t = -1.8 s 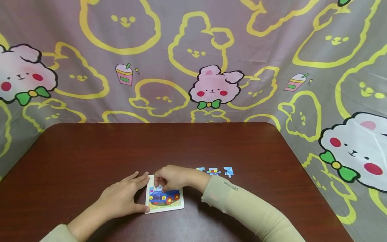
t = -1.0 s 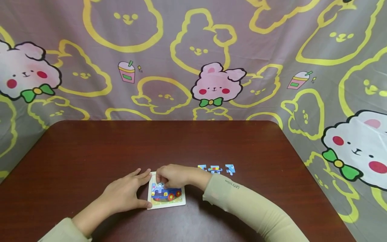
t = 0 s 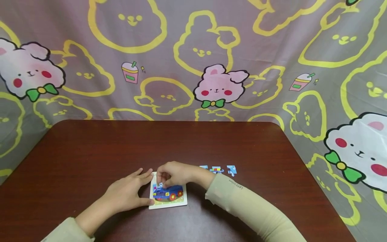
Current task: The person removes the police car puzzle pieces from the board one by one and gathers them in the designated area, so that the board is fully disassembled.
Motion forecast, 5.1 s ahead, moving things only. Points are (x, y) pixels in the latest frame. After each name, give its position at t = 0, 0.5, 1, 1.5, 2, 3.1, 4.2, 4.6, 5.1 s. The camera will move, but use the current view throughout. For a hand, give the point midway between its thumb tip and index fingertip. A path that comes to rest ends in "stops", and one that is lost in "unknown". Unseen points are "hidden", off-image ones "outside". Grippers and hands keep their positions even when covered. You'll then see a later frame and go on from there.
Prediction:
blue puzzle piece with cartoon eye and vehicle front: (158, 187) (159, 189) (164, 187) (175, 183) (188, 180) (206, 186) stops
right hand: (161, 187) (161, 188) (166, 186) (176, 182) (191, 179) (210, 184) (187, 182) (171, 182) (168, 185)

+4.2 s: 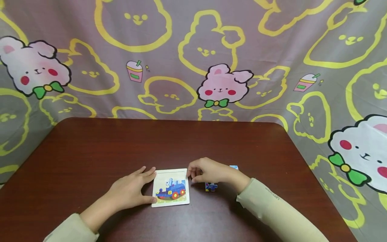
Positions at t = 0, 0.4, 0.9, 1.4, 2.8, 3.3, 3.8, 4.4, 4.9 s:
blue puzzle piece with eye and yellow tab: (171, 186) (171, 186) (170, 186) (170, 186) (170, 186) (167, 186) (173, 182) (187, 182) (204, 178)
right hand: (190, 181) (174, 182) (170, 184) (170, 185) (169, 189) (166, 186) (172, 182) (186, 180) (202, 176)

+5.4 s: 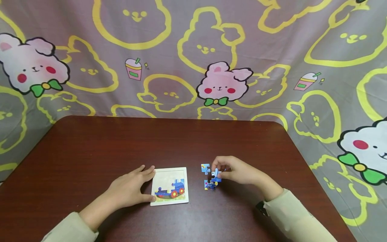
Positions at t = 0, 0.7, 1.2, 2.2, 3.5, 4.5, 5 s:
blue puzzle piece with eye and yellow tab: (216, 177) (222, 183) stops
right hand: (215, 175) (221, 181) (221, 179) (193, 177) (174, 188) (174, 188) (174, 184)

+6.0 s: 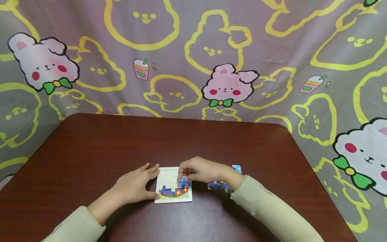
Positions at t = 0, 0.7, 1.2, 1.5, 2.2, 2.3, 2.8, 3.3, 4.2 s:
blue puzzle piece with vehicle rear: (184, 182) (206, 177) (221, 177) (231, 178) (242, 183) stops
right hand: (182, 181) (203, 177) (217, 176) (228, 177) (239, 181) (239, 182) (240, 180) (228, 177) (174, 184)

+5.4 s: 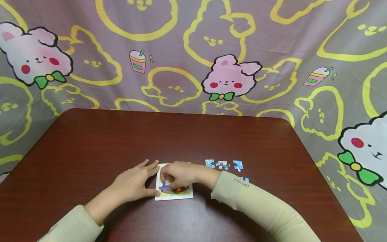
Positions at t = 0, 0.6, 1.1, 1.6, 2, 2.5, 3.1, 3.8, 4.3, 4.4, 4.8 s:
puzzle piece with red bumper and grass: (164, 190) (164, 190) (164, 189) (164, 190) (163, 190) (164, 190) (176, 189) (199, 190) (213, 194) (215, 196) (216, 197)
right hand: (166, 187) (165, 187) (166, 186) (164, 187) (163, 188) (165, 186) (177, 184) (201, 186) (214, 191) stops

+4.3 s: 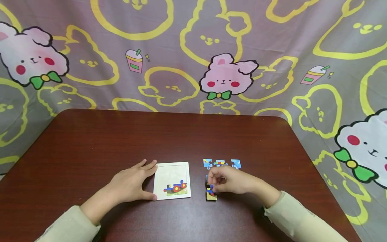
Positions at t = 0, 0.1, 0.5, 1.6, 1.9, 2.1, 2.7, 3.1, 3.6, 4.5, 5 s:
right hand: (212, 190) (213, 192) (214, 190) (177, 185) (178, 188) (178, 188) (178, 189) (178, 188) (175, 186) (171, 189) (177, 188)

